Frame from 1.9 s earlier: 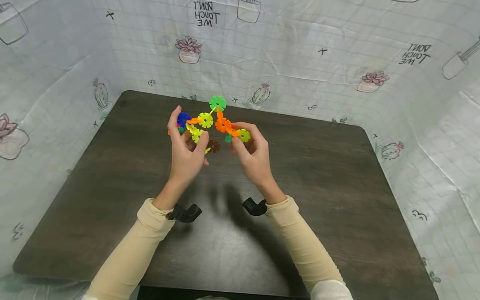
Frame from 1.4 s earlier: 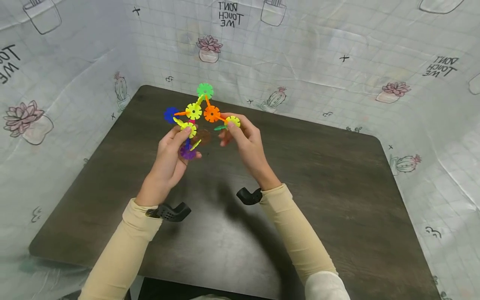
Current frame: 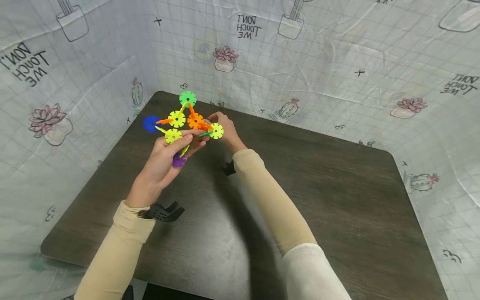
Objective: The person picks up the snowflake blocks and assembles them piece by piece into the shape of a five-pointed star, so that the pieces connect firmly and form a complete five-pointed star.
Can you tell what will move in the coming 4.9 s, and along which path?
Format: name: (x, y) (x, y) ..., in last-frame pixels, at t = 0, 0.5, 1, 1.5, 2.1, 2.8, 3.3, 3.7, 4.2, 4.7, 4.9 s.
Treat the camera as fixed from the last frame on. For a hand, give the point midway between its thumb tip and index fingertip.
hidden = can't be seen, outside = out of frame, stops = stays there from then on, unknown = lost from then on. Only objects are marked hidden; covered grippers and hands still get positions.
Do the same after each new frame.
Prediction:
large multicolored snowflake block assembly: (183, 127) (188, 124) (193, 124) (209, 126) (243, 127) (245, 128) (245, 132) (245, 132) (246, 136) (244, 138) (245, 140)
small orange, pink and green snowflake section: hidden hidden hidden (223, 148) (263, 162) (267, 158) (268, 159) (268, 159) (266, 164) (264, 168) (262, 170)
left hand: (207, 135) (209, 129) (216, 131) (228, 133) (261, 136) (264, 136) (262, 141) (263, 141) (263, 145) (262, 149) (262, 152)
right hand: (217, 121) (215, 137) (216, 139) (232, 150) (276, 158) (286, 156) (290, 149) (290, 147) (287, 152) (284, 156) (282, 158)

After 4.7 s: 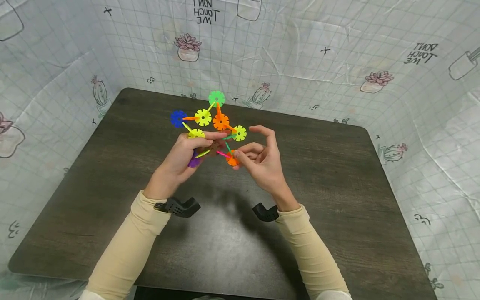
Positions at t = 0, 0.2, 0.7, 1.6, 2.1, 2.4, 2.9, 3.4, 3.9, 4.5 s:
large multicolored snowflake block assembly: (209, 127) (210, 130) (205, 128) (205, 129) (217, 133) (218, 134) (223, 132) (226, 125) (228, 120) (232, 117)
left hand: (228, 137) (229, 140) (226, 138) (225, 140) (231, 144) (231, 143) (227, 136) (220, 132) (224, 133) (240, 136)
right hand: (251, 142) (250, 144) (247, 146) (252, 141) (251, 141) (252, 140) (257, 140) (260, 139) (262, 139) (256, 144)

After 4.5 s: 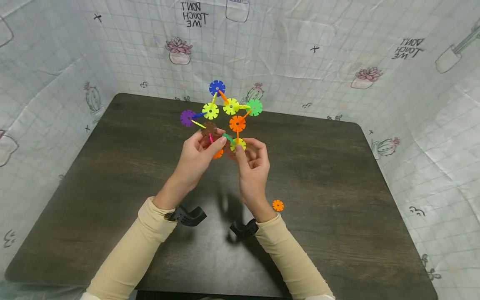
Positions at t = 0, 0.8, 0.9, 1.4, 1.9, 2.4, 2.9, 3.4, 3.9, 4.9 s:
large multicolored snowflake block assembly: (223, 118) (233, 123) (231, 122) (230, 118) (230, 118) (230, 118) (232, 114) (230, 112) (239, 108) (238, 107)
small orange, pink and green snowflake section: (217, 150) (217, 147) (215, 147) (214, 144) (214, 145) (215, 145) (220, 143) (219, 144) (225, 142) (224, 143)
single orange snowflake block: (277, 206) (277, 206) (277, 206) (278, 206) (276, 209) (275, 210) (263, 158) (241, 149) (250, 145) (246, 140)
left hand: (233, 136) (241, 143) (239, 142) (237, 139) (237, 139) (238, 139) (242, 134) (241, 131) (245, 131) (243, 137)
right hand: (249, 143) (265, 176) (274, 188) (282, 205) (284, 210) (283, 211) (265, 162) (249, 145) (255, 141) (253, 139)

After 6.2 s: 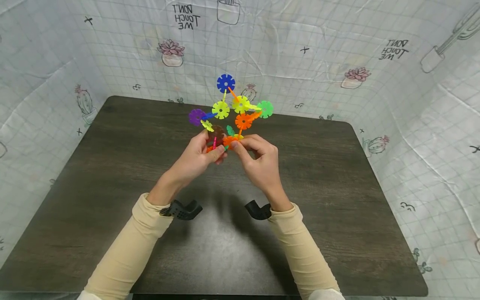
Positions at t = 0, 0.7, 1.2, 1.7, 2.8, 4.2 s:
large multicolored snowflake block assembly: (230, 114) (231, 112) (230, 108) (232, 109) (228, 124) hidden
small orange, pink and green snowflake section: (214, 148) (208, 143) (205, 138) (208, 136) (210, 150) hidden
single orange snowflake block: (229, 142) (227, 138) (224, 132) (227, 131) (227, 148) hidden
left hand: (235, 143) (232, 136) (229, 130) (232, 128) (234, 145) unknown
right hand: (239, 146) (251, 147) (260, 139) (257, 141) (254, 156) unknown

